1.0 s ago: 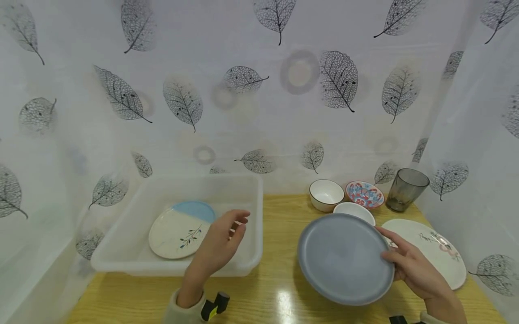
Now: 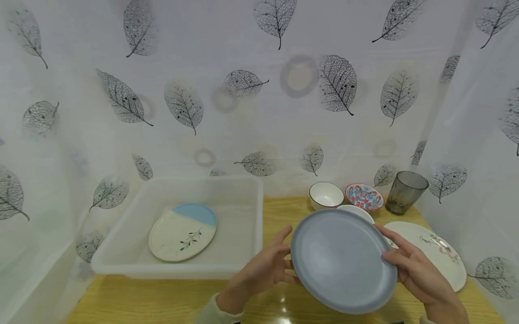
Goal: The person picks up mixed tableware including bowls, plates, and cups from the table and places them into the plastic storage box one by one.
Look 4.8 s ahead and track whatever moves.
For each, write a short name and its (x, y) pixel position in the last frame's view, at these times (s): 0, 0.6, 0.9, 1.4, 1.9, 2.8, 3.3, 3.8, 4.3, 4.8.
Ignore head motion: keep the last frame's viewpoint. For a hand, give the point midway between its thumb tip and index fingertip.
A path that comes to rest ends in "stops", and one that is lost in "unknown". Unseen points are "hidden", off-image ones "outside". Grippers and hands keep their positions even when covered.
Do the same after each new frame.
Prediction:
gray plate: (344, 261) (339, 266) (337, 266) (331, 261) (316, 255) (247, 211) (209, 199) (192, 197) (178, 199) (178, 199)
left hand: (291, 233) (291, 244) (290, 244) (285, 239) (271, 234) (204, 210) (168, 206) (152, 208) (141, 210) (140, 210)
right hand: (381, 240) (376, 240) (373, 242) (369, 240) (359, 237) (309, 247) (284, 243) (269, 233) (261, 231) (256, 233)

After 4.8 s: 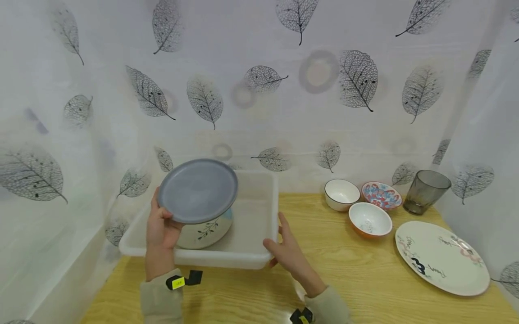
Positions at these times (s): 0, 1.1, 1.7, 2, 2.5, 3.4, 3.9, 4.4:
gray plate: (198, 191) (199, 193) (200, 200) (200, 203) (197, 207) (196, 210) stops
left hand: (163, 200) (175, 177) (183, 181) (183, 184) (180, 188) (179, 191) (179, 192) (179, 195)

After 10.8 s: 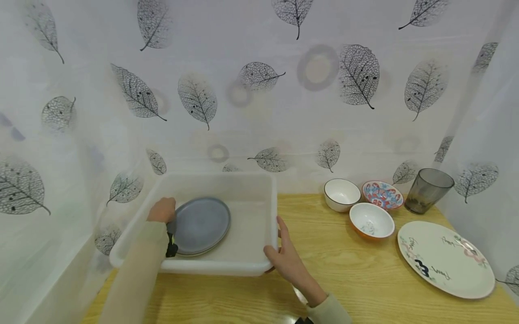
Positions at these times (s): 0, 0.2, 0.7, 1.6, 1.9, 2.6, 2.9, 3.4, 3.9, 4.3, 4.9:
left hand: (170, 212) (170, 212) (170, 211) (173, 178) (170, 173) (192, 169) (206, 175) (227, 192) (234, 204) (241, 214) (253, 218)
right hand: (271, 231) (271, 231) (272, 231) (272, 231) (273, 231) (272, 231) (272, 231) (273, 230) (271, 231) (274, 230) (305, 222)

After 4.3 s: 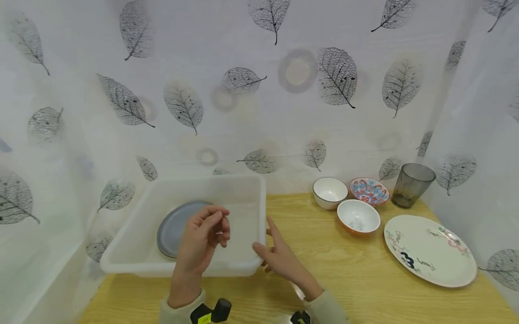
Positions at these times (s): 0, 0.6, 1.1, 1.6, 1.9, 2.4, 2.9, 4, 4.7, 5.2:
left hand: (224, 213) (237, 218) (242, 222) (244, 223) (245, 223) (250, 223) (250, 223) unknown
right hand: (261, 230) (291, 221) (328, 210) (369, 207) (407, 211) (476, 251) (469, 268) (470, 287) unknown

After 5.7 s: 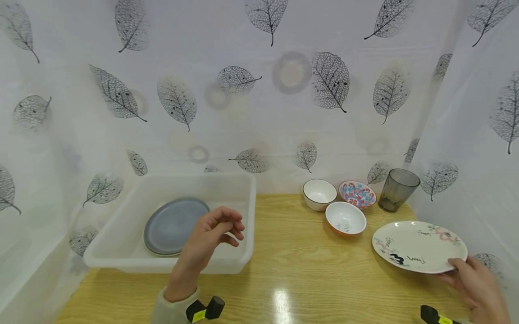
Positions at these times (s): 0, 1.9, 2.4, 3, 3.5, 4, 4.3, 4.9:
white floral plate: (419, 247) hidden hidden (337, 227) (324, 242) (316, 256) stops
left hand: (237, 220) (245, 217) (261, 220) (268, 220) (272, 224) (275, 232) stops

